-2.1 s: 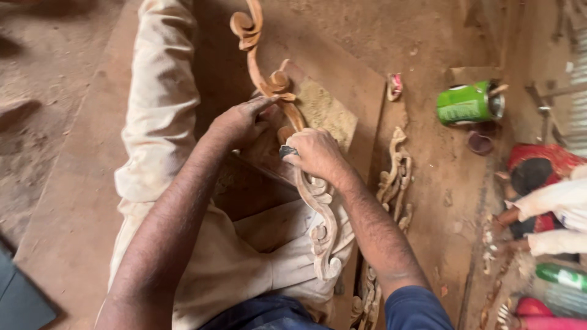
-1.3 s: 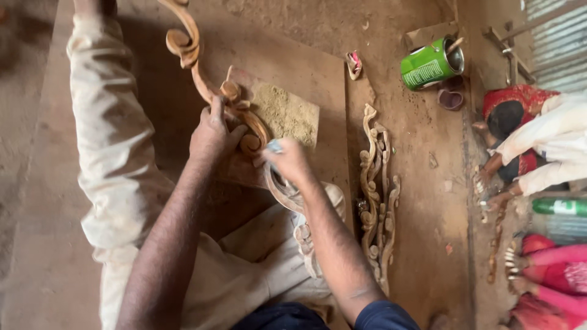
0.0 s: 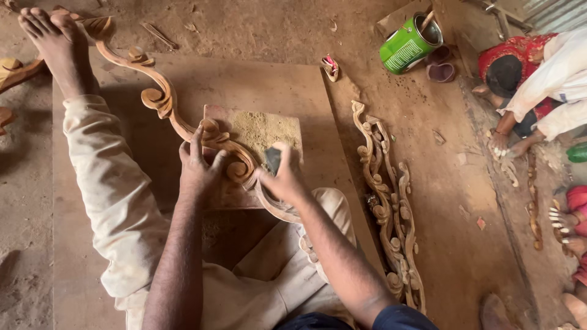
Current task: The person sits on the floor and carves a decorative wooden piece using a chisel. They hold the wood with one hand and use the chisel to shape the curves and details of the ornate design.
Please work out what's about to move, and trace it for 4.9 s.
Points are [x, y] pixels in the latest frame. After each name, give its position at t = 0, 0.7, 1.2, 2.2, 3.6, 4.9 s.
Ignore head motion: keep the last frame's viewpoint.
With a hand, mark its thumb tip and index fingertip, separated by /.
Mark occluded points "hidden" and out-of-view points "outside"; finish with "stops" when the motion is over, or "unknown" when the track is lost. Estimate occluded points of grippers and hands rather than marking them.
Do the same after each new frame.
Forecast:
long carved wooden scroll piece: [227, 146] [219, 157] [225, 171] [229, 174] [230, 169] [231, 173]
small blue-grey sandpaper piece: [272, 160] [236, 167] [238, 183] [257, 187] [261, 192] [207, 153]
left hand: [224, 154]/[197, 128] [190, 122]/[174, 110] [196, 136]/[181, 128] [194, 139]/[177, 131] [197, 138]/[182, 129] [199, 142]/[188, 133]
right hand: [261, 169]/[274, 146] [238, 179]/[237, 163] [243, 192]/[240, 175] [247, 189]/[256, 182] [254, 196]/[261, 196] [212, 170]/[221, 162]

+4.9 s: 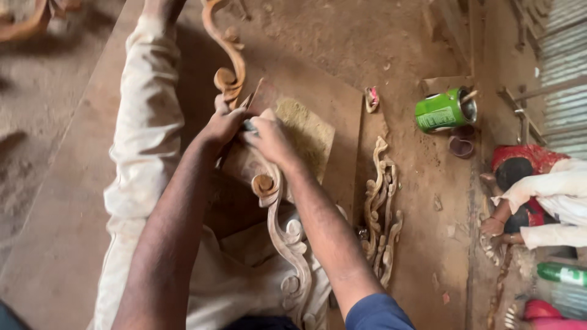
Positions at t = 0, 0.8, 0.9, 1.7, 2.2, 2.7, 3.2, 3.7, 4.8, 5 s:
long carved wooden scroll piece: [259, 153] [257, 158] [260, 162] [265, 172] [263, 170] [271, 178] [263, 174] [268, 178] [261, 174] [262, 178]
small blue-grey sandpaper piece: [249, 126] [266, 152] [269, 160] [266, 155] [258, 124] [270, 161] [263, 160] [262, 170] [259, 156] [259, 166]
left hand: [245, 112]/[235, 100] [244, 93]/[238, 81] [244, 95]/[238, 83] [251, 106]/[250, 104] [250, 108]/[249, 106] stops
right hand: [247, 142]/[256, 139] [255, 156]/[267, 154] [257, 161]/[270, 160] [255, 154]/[268, 150] [249, 137]/[265, 136] [258, 163]/[273, 157] [257, 171]/[268, 144] [257, 171]/[262, 152] [255, 160]/[258, 145] [263, 170]/[263, 161]

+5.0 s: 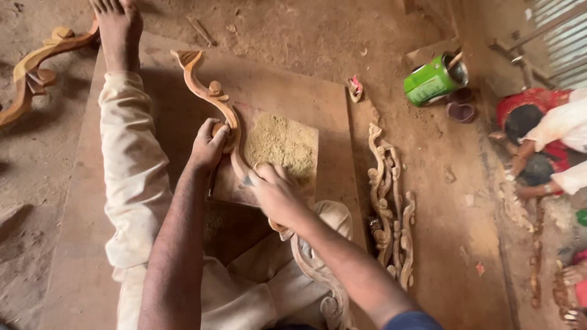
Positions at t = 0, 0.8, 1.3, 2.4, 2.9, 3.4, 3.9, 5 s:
small blue-grey sandpaper piece: [248, 180] [278, 176] [247, 161] [257, 183] [286, 175] [268, 169] [279, 168] [270, 178]
right hand: [252, 183]/[250, 174] [278, 187]/[275, 178] [260, 178]/[256, 161] [261, 180]/[254, 162] [281, 179]/[282, 175] [262, 172]/[269, 165] [274, 171]/[276, 169] [267, 181]/[265, 179]

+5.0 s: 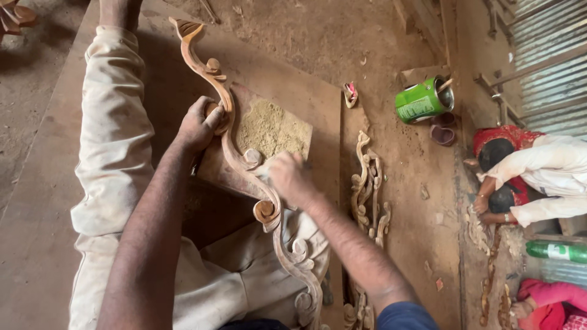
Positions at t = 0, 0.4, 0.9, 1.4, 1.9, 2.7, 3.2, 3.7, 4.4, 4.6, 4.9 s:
small blue-grey sandpaper piece: [265, 171] [271, 167] [256, 188] [258, 181] [267, 175] [261, 179] [286, 199] [285, 223] hidden hidden hidden
right hand: [261, 172]/[259, 171] [267, 174]/[261, 173] [260, 188]/[256, 183] [259, 184]/[255, 177] [269, 180]/[273, 178] [268, 181]/[268, 182] [276, 191]/[278, 187] [280, 211]/[282, 209] [280, 213]/[282, 219] [279, 212]/[279, 219] [273, 208]/[278, 210]

